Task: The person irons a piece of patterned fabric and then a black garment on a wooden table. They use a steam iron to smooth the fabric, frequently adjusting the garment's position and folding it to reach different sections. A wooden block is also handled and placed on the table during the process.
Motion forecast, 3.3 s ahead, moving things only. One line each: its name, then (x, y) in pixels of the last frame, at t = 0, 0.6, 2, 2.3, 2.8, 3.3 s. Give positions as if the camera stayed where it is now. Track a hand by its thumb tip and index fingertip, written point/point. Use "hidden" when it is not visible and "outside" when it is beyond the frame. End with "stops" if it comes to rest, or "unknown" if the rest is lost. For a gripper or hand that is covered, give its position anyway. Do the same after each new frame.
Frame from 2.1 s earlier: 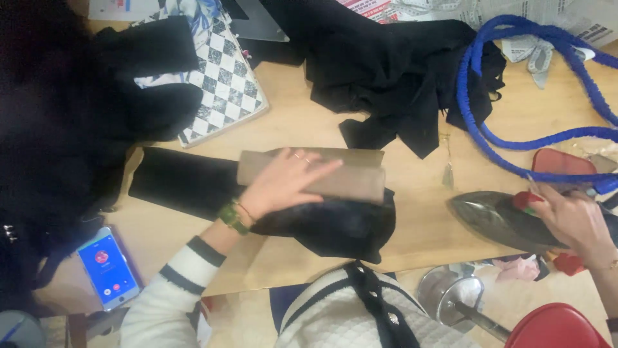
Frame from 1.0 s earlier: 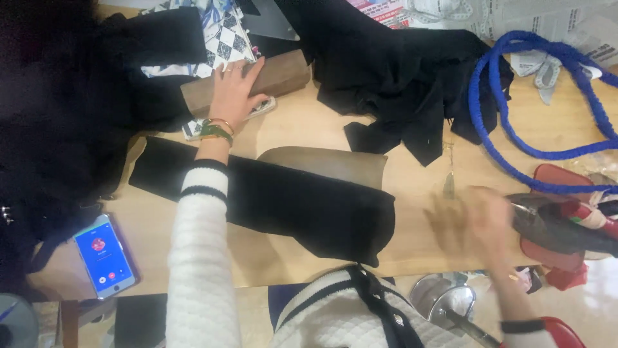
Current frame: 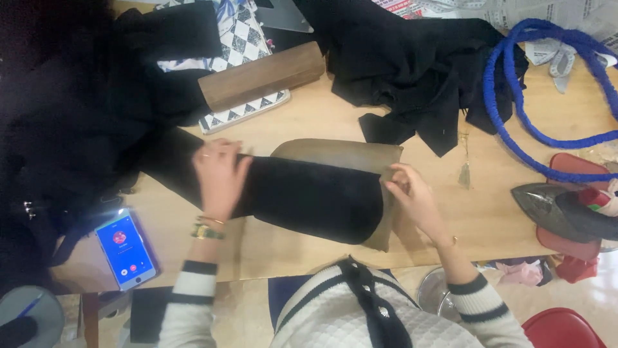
steam iron with blue hose: (572, 211) (578, 213) (374, 175) (408, 188) (343, 167) (427, 194)
black garment sleeve: (266, 189) (271, 191) (250, 190) (256, 186) stops
left hand: (254, 158)/(243, 147) (387, 251)/(382, 214) (243, 171)/(238, 162) (269, 98)/(254, 64) (280, 94)/(262, 57) (283, 91)/(262, 59)
right hand: (387, 185)/(392, 166) (590, 220)/(610, 197) (362, 179)/(376, 161) (397, 194)/(416, 179) (325, 175)/(337, 155) (420, 197)/(434, 172)

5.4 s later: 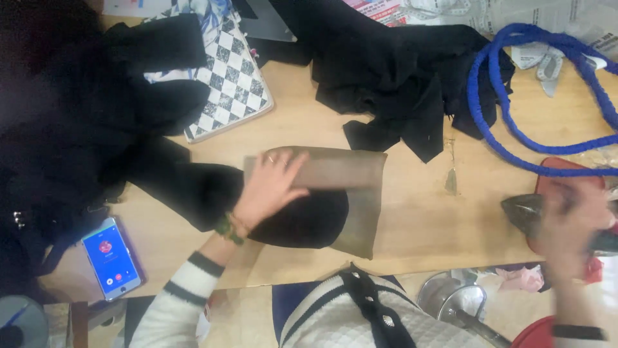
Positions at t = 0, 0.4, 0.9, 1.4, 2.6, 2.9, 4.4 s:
wooden block: (313, 173) (259, 76) (252, 80) stops
black garment sleeve: (227, 195) (227, 195) (233, 196) (216, 199) (227, 202) (298, 195) (274, 185)
left hand: (309, 193)/(304, 153) (263, 101)/(249, 60) (309, 175)/(294, 149) (274, 201)/(285, 197) (263, 204)/(273, 199) (366, 290)/(383, 254) (182, 215)/(177, 211)
right hand: (550, 199)/(550, 185) (345, 204)/(356, 183) (332, 212)/(336, 206) (304, 206)/(313, 172) (347, 187)/(344, 186) (414, 151)/(403, 146) (405, 214)/(398, 205)

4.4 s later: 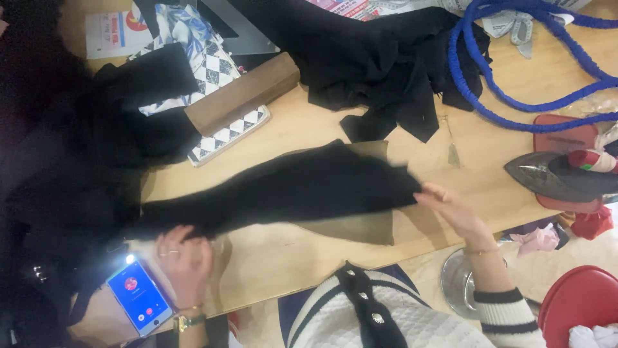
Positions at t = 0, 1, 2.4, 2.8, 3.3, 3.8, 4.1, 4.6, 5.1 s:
black garment sleeve: (285, 190) (278, 198) (277, 187) (295, 180) (297, 179) (278, 185) stops
left hand: (201, 237)/(195, 235) (250, 189)/(248, 187) (316, 226)/(302, 200) (344, 217)/(332, 191) (256, 199)/(253, 190) (296, 205)/(287, 190) (399, 226)/(389, 191) (387, 211)/(376, 180) (369, 199)/(355, 177)
right hand: (416, 193)/(406, 186) (367, 181)/(370, 175) (344, 189)/(346, 162) (418, 203)/(426, 187) (416, 179)/(414, 176) (414, 188)/(419, 184) (365, 161)/(371, 131) (365, 153)/(365, 124) (382, 167)/(381, 141)

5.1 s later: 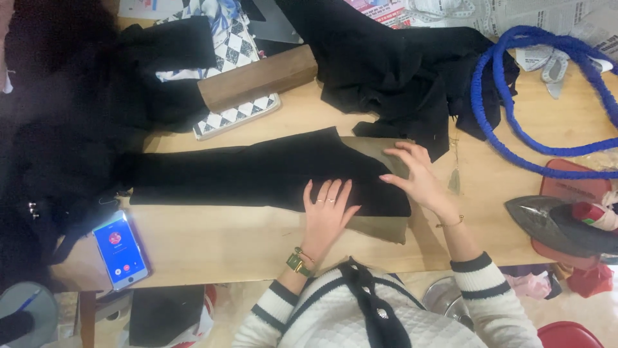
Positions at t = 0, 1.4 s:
left hand: (360, 207)/(351, 183) (371, 217)/(360, 181)
right hand: (380, 179)/(385, 152) (391, 176)/(410, 151)

